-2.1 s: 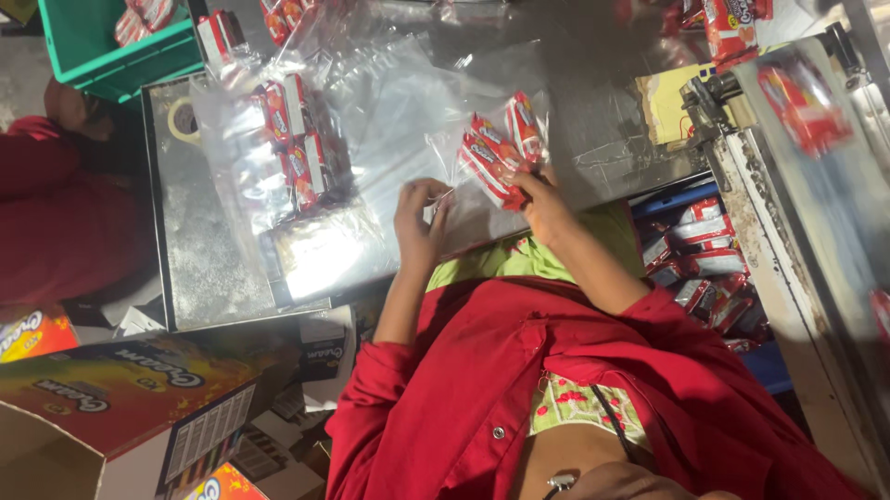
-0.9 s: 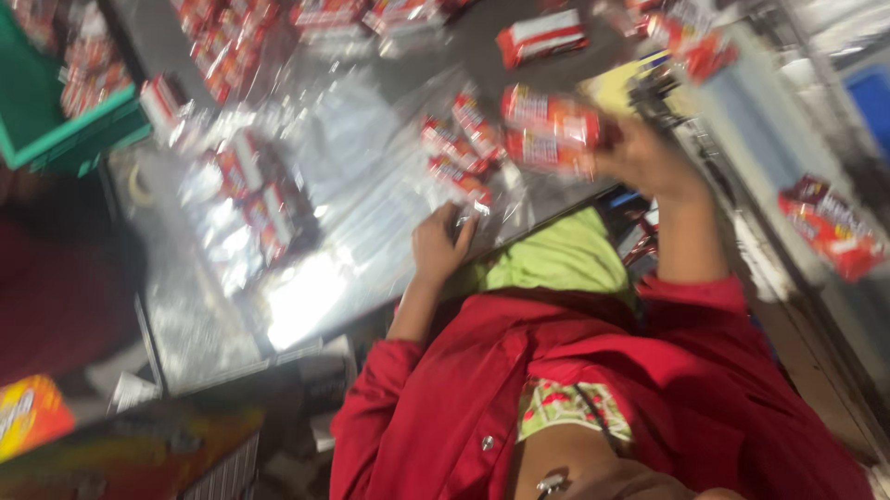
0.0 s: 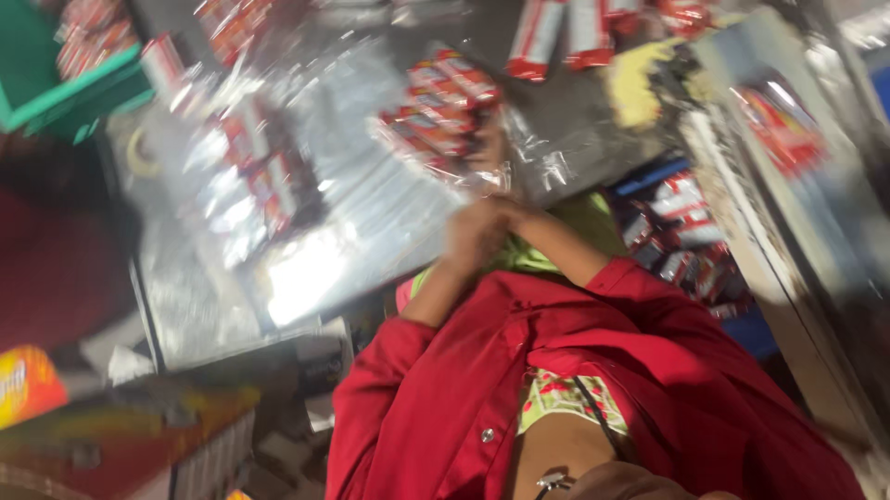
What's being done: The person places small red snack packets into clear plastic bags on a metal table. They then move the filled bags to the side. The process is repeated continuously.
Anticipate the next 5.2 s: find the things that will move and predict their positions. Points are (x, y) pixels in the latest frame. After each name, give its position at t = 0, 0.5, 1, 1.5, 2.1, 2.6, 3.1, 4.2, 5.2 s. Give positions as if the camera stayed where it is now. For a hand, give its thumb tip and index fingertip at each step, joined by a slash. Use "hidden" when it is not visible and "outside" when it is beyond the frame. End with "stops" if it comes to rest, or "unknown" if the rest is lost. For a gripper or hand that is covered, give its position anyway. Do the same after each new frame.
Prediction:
clear plastic bag: (452, 132) (445, 133) (445, 125) (424, 127) (445, 124) (445, 127) (429, 124) hidden hidden
clear plastic bag: hidden hidden hidden hidden hidden hidden hidden (378, 146) (426, 138)
bunch of red snack packets: (452, 94) (437, 96) (436, 94) (426, 93) (427, 89) (429, 94) (417, 93) hidden hidden
bunch of red snack packets: (424, 142) (395, 126) (396, 126) (382, 129) (400, 138) (399, 144) (385, 143) hidden hidden
bunch of red snack packets: hidden (741, 73) (861, 100) (502, 228) (486, 144) (490, 147) (480, 138) hidden hidden
bunch of red snack packets: hidden hidden hidden hidden hidden (793, 89) (496, 217) hidden hidden
left hand: (499, 220)/(506, 214) (462, 192)/(460, 187) (460, 190)/(456, 188) (423, 168)/(431, 169) (490, 203)/(469, 183) (489, 204)/(472, 195) (437, 190)/(435, 193) (454, 214)/(430, 186) (455, 202)/(456, 191)
right hand: (460, 200)/(454, 174) (735, 105)/(777, 44) (792, 130)/outside (543, 241)/(521, 194) (508, 220)/(517, 181) (765, 130)/(816, 69) (522, 234)/(513, 215) (478, 7)/(488, 1) (780, 132)/(846, 70)

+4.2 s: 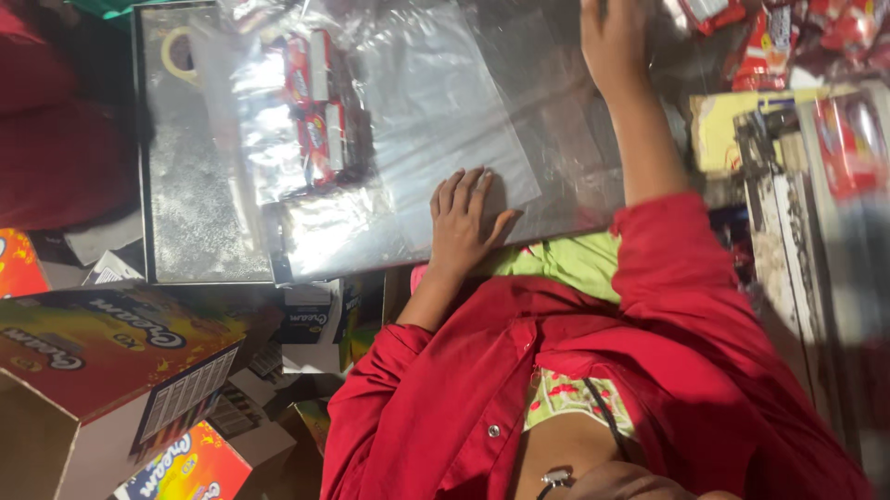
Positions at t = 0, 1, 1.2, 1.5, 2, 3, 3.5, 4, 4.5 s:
clear plastic bag: (452, 125) (500, 130) (495, 126) (490, 128) (498, 138) (543, 140) (532, 150) (520, 123) (519, 125)
bunch of red snack packets: hidden outside (885, 198) (863, 166) (516, 212) (555, 144) (542, 140) (521, 105) (535, 89)
bunch of red snack packets: hidden hidden hidden hidden hidden (834, 118) (738, 180) (502, 145) (474, 110)
left hand: (507, 216)/(494, 182) (511, 204)/(515, 194) (505, 201)/(502, 197) (504, 189)/(496, 187) (486, 170)/(489, 164) (549, 208)/(529, 202) (528, 195)/(518, 191) (515, 194)/(519, 181) (513, 185)/(513, 178)
right hand: (600, 11)/(611, 8) (857, 232)/outside (845, 229)/outside (814, 209)/outside (527, 248)/(515, 209) (789, 148)/(833, 114) (725, 233)/(743, 168) (545, 199)/(571, 167) (562, 240)/(551, 210)

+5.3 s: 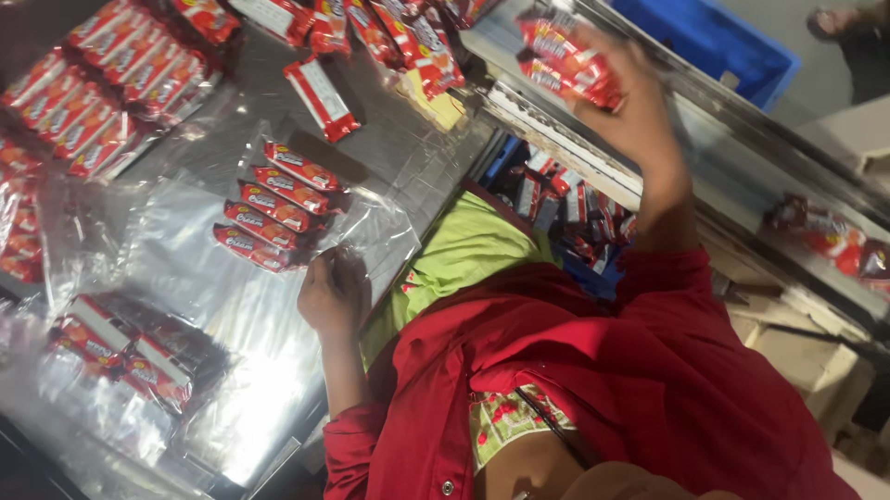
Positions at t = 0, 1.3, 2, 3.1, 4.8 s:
clear plastic bag: (309, 215) (314, 212) (310, 213) (278, 212) hidden
bunch of red snack packets: (288, 187) (290, 181) (299, 190) (248, 189) hidden
bunch of red snack packets: (257, 236) (260, 231) (265, 238) (239, 247) hidden
bunch of red snack packets: (567, 62) (697, 63) (422, 274) (327, 212) hidden
left hand: (344, 253)/(338, 250) (344, 246)/(340, 245) (317, 256)/(324, 257) (357, 253)/(334, 257) (323, 300)/(299, 287)
right hand: (572, 106)/(590, 31) (684, 85)/(720, 55) (469, 264)/(436, 237) (518, 60)/(512, 4) (289, 110)/(276, 96)

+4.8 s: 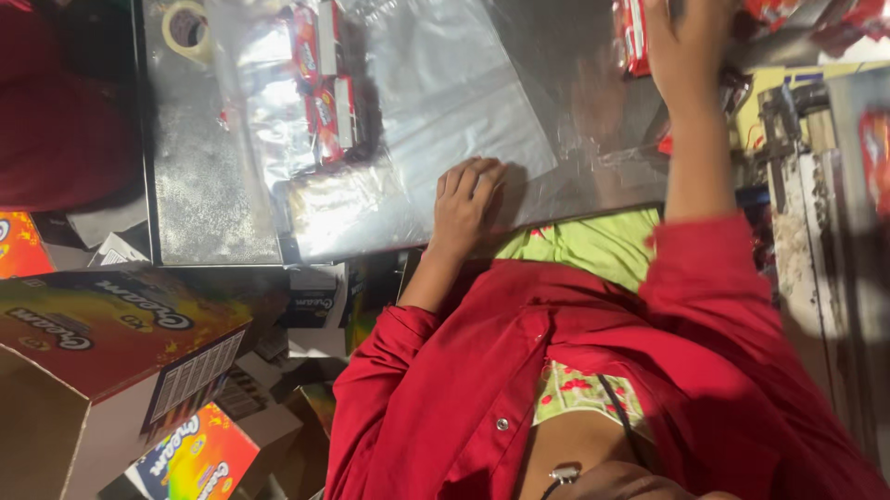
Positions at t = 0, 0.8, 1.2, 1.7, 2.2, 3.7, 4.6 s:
clear plastic bag: (459, 111) (485, 117) (452, 109) (463, 133) (508, 105) (531, 119) (536, 117)
bunch of red snack packets: hidden outside outside (544, 170) (541, 129) (549, 114) (538, 83)
bunch of red snack packets: hidden hidden hidden hidden hidden (525, 199) (483, 116)
left hand: (502, 193)/(503, 167) (510, 196)/(511, 181) (484, 168)/(465, 178) (510, 170)/(516, 149) (479, 187)/(470, 165) (527, 194)/(524, 191) (523, 185)/(531, 167)
right hand: (664, 24)/(672, 3) (889, 182)/outside (888, 212)/outside (546, 213)/(584, 147) (531, 157)/(541, 125) (537, 202)/(535, 167) (843, 227)/outside

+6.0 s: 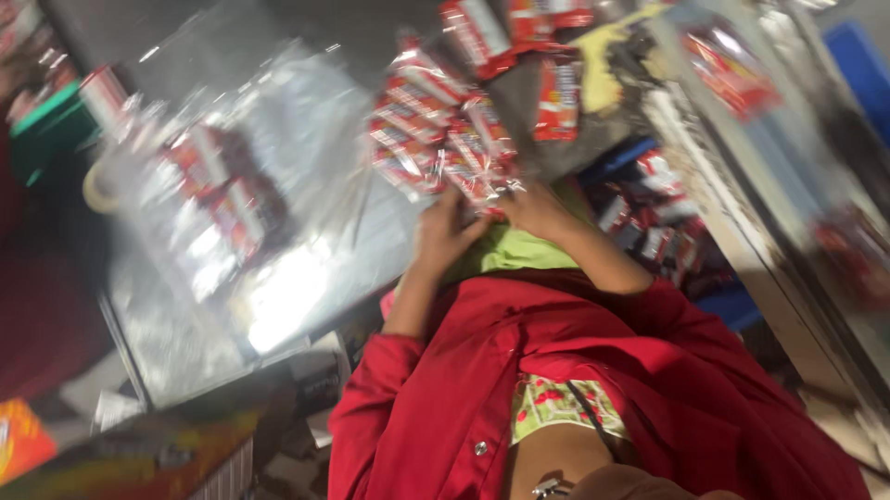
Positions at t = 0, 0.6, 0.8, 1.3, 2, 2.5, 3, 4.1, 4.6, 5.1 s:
clear plastic bag: (438, 132) (436, 124) (428, 129) (390, 131) (348, 1) outside stops
clear plastic bag: hidden hidden hidden hidden (292, 144) (297, 156) (311, 179) (346, 197) (371, 159) (348, 134)
bunch of red snack packets: (421, 94) (407, 94) (401, 95) (364, 80) hidden hidden hidden hidden hidden hidden
bunch of red snack packets: (403, 156) (390, 154) (390, 155) (361, 139) hidden hidden hidden hidden hidden hidden
bunch of red snack packets: (480, 153) (474, 147) (472, 148) (448, 113) hidden hidden hidden hidden hidden hidden
bunch of red snack packets: hidden (756, 75) (674, 120) (430, 167) hidden hidden hidden hidden hidden hidden
left hand: (486, 216)/(465, 198) (475, 204)/(456, 202) (464, 207)/(450, 202) (462, 213)/(452, 195) (357, 220)/(361, 194) (360, 212)/(307, 176) (409, 250)/(376, 213) (403, 265)/(392, 240) (370, 222)/(365, 225) (387, 193)/(383, 182)
right hand: (492, 199)/(499, 174) (738, 109)/(793, 36) (669, 181)/(668, 124) (469, 197)/(480, 154) (373, 13)/outside (344, 153)/(330, 135) (381, 174)/(358, 150) (426, 181)/(410, 151) (680, 128)/(703, 87) unknown

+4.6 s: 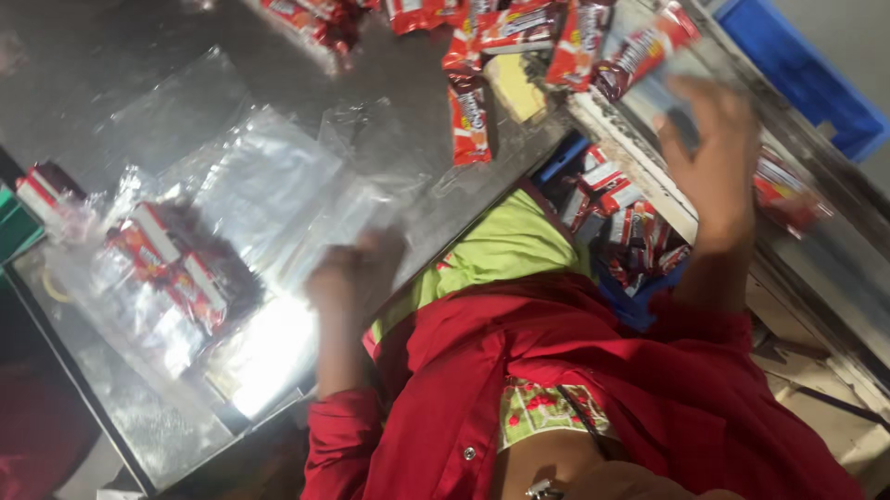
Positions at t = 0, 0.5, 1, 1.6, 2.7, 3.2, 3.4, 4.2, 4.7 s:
clear plastic bag: (348, 187) (322, 165) (353, 183) (357, 155) (355, 173) (357, 158) (363, 154) (357, 167) (337, 178)
bunch of red snack packets: hidden hidden (647, 64) (493, 123) (386, 191) (373, 174) (377, 173) (369, 172) (304, 155)
bunch of red snack packets: hidden hidden hidden hidden hidden (754, 148) (681, 86) (454, 155) (356, 206)
left hand: (354, 249)/(349, 253) (368, 218)/(363, 208) (372, 237)/(366, 230) (415, 228)/(414, 217) (415, 239)/(386, 235) (408, 220)/(391, 220) (408, 221)/(393, 219) (365, 204)/(374, 208) (405, 234)/(397, 224)

